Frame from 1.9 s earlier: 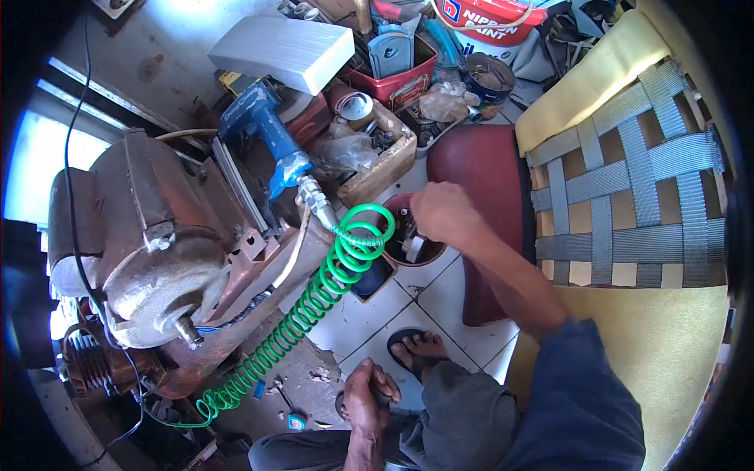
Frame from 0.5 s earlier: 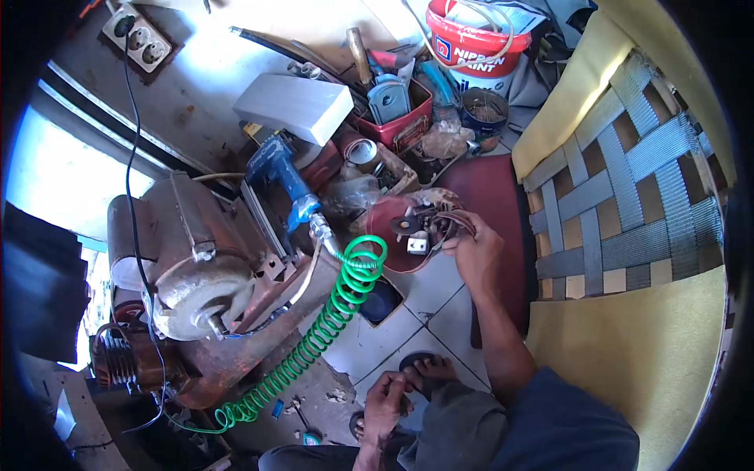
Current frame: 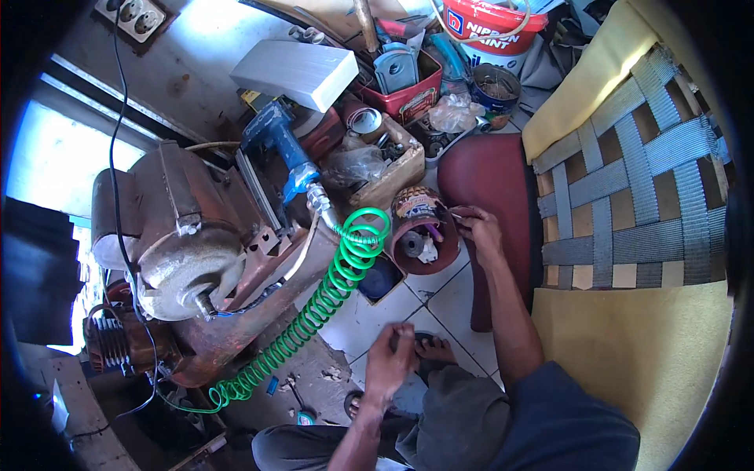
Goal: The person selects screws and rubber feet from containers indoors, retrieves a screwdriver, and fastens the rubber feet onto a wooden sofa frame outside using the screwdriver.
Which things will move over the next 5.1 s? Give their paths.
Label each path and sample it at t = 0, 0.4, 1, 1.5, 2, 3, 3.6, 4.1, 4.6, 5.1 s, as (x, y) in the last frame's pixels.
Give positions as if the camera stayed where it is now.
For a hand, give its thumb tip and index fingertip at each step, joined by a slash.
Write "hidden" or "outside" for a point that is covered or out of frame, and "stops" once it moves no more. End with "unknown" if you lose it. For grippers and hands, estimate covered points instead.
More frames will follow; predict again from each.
maroon can with printed label: (421, 233) (414, 222) (423, 268) (420, 271) (421, 272) (453, 218) (449, 246) (432, 243) (413, 255) (404, 244)
small screw: hidden (449, 219) (405, 205) (406, 194) hidden hidden hidden hidden hidden hidden
left hand: (408, 326)/(412, 327) (393, 245)/(365, 237) (402, 292)/(399, 301) (401, 293)/(402, 305) (407, 291)/(403, 299) (415, 256)/(395, 223) (416, 261)/(418, 270) (399, 268)/(412, 273) (392, 267)/(383, 263) (383, 263)/(374, 261)
right hand: (464, 218)/(454, 205) (460, 209)/(448, 203) (406, 205)/(406, 198) (410, 186)/(412, 186) (428, 231)/(424, 230) (491, 166)/(461, 155) (478, 204)/(469, 198) (471, 183)/(456, 185) (454, 198)/(448, 200) (405, 260)/(407, 254)

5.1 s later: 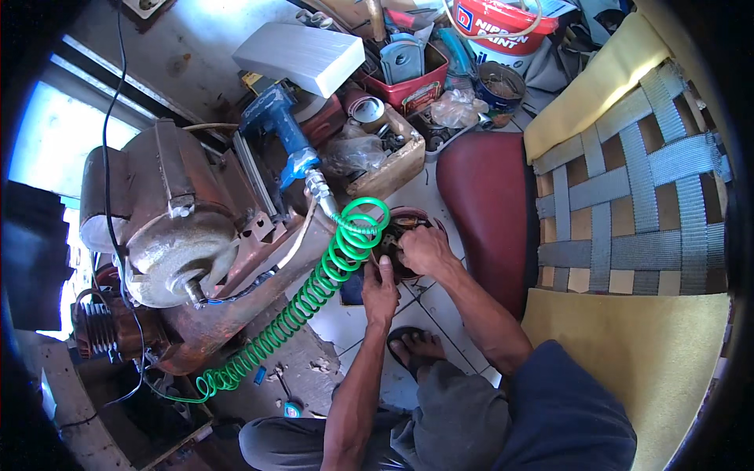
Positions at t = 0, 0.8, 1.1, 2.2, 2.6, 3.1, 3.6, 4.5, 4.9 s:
maroon can with printed label: (406, 235) (404, 234) (402, 233) (400, 260) (400, 267) (391, 260) (386, 260) (448, 232) (488, 228)
left hand: (385, 254)/(375, 251) (377, 261)/(383, 267) (376, 259)/(388, 256) (387, 285)/(398, 297) (384, 294)/(395, 299) (390, 285)/(405, 291) (386, 283)/(401, 293) (430, 275)/(431, 288) (449, 282)/(446, 296)
right hand: (407, 252)/(409, 246) (411, 253)/(395, 246) (414, 260)/(407, 245) (436, 223)/(430, 222) (426, 275)/(430, 264) (423, 281)/(424, 271) (408, 243)/(407, 232) (504, 208)/(502, 184) (584, 208)/(567, 179)

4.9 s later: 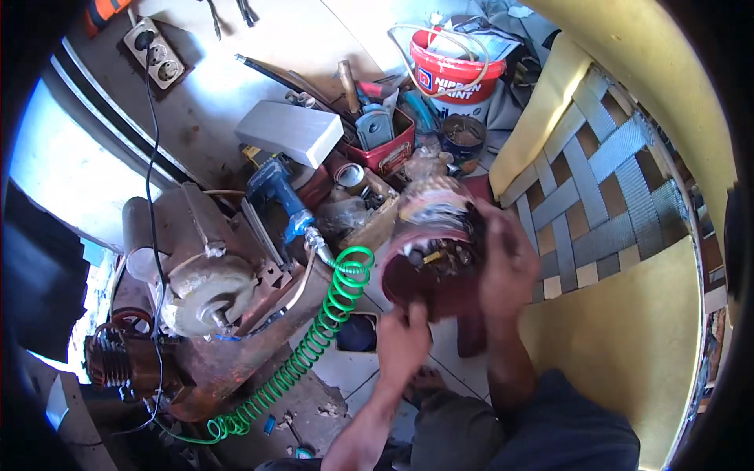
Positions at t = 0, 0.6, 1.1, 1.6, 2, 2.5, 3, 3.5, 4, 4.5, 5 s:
maroon can with printed label: (436, 250) (421, 252) (421, 255) (417, 231) (411, 248) (416, 252) (411, 249) (420, 259) (414, 277) (384, 276) (384, 276)
left hand: (417, 296)/(420, 310) (418, 294)/(432, 310) (416, 292)/(426, 301) (413, 285)/(425, 300) (411, 280)/(424, 295) (414, 286)/(426, 310) (410, 277)/(428, 302) (419, 293)/(431, 318) (427, 311)/(427, 329) (344, 341)/(351, 330) (321, 344)/(341, 331)
right hand: (496, 217)/(483, 202) (483, 204)/(472, 190) (464, 212)/(456, 205) (488, 202)/(475, 187) (468, 209)/(463, 198) (474, 213)/(465, 205) (466, 204)/(458, 201) (475, 218)/(466, 211) (449, 247)/(442, 249) (394, 323)/(399, 303) (358, 327)/(363, 316)

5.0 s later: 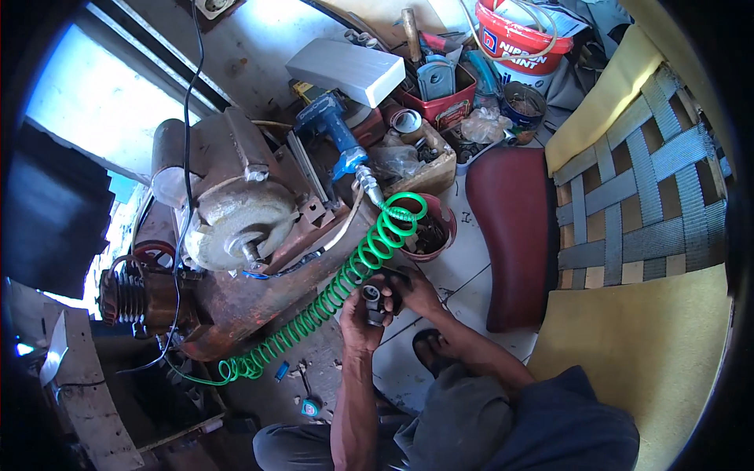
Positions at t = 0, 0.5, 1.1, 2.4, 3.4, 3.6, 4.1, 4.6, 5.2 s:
bunch of black rubber feet: (373, 304) (373, 302) (399, 289) (395, 321) (279, 266) (276, 297) (251, 437) outside (285, 436)
small cardboard box with blue roll: (390, 290) (438, 294) (406, 152) (406, 152) (406, 152) (406, 152) (406, 152) hidden hidden
dark round tin of screws: (522, 105) (522, 105) (522, 105) (522, 105) (520, 90) (521, 99) (508, 111) (335, 431) (304, 427)
rusty circular saw blade: hidden hidden hidden hidden hidden hidden (512, 119) (330, 429) (301, 422)
left hand: (355, 290)/(378, 278) (358, 283)/(373, 283) (388, 269)/(394, 270) (391, 304)/(395, 308) (250, 259)/(270, 247) (260, 281)/(279, 274) (256, 429)/(265, 424) outside/(258, 470) (282, 431)/(281, 426)
right hand: (394, 277)/(400, 266) (449, 265)/(441, 259) (444, 150)/(439, 154) (422, 234)/(419, 221) (527, 90)/(526, 95) (522, 99)/(525, 102) (547, 107)/(542, 97) (322, 431)/(320, 413) (291, 400)/(294, 393)

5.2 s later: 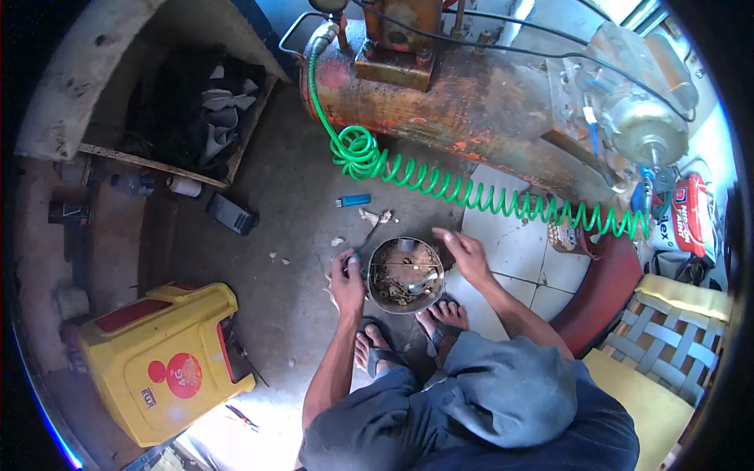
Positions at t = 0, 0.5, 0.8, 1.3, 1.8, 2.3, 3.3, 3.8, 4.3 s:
bunch of black rubber feet: (349, 265) (360, 264) (366, 263) (364, 289) (359, 289) (355, 287) (364, 284) stops
dark round tin of screws: (405, 274) (414, 249) stops
rusty circular saw blade: (409, 266) (415, 243) (412, 246) (440, 238) (466, 230) (492, 222) (507, 231) stops
long screw: hidden hidden hidden hidden hidden hidden hidden (451, 251) (408, 277)
left hand: (354, 256)/(354, 249) (365, 241)/(370, 238) (361, 251)/(366, 249) (338, 247)/(368, 254) (346, 261)/(358, 266) (342, 261)/(353, 264) (352, 263)/(358, 258) (362, 262)/(370, 262) (387, 268)/(389, 267)
right hand: (446, 234)/(437, 229) (443, 206)/(432, 209) (422, 229)/(417, 221) (398, 261)/(394, 237) (423, 244)/(417, 233) (504, 225)/(497, 214) (451, 247)/(453, 245) (450, 253)/(451, 253) (431, 275)/(431, 271)

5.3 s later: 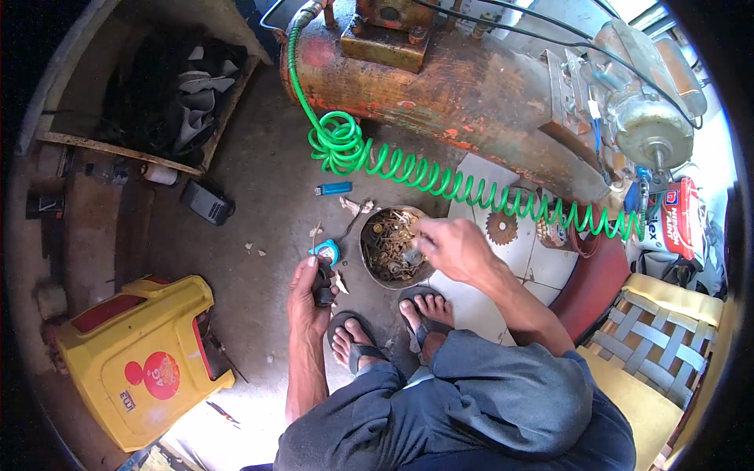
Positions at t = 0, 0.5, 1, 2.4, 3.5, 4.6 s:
left hand: (310, 258)/(318, 257) (310, 263)/(319, 263) (318, 259)/(326, 258) (322, 262)/(330, 263) stops
right hand: (421, 234)/(419, 231) (422, 246)/(405, 243) (426, 231)/(423, 223) (424, 247)/(424, 242) (385, 244)/(383, 223) (412, 248)/(403, 243)

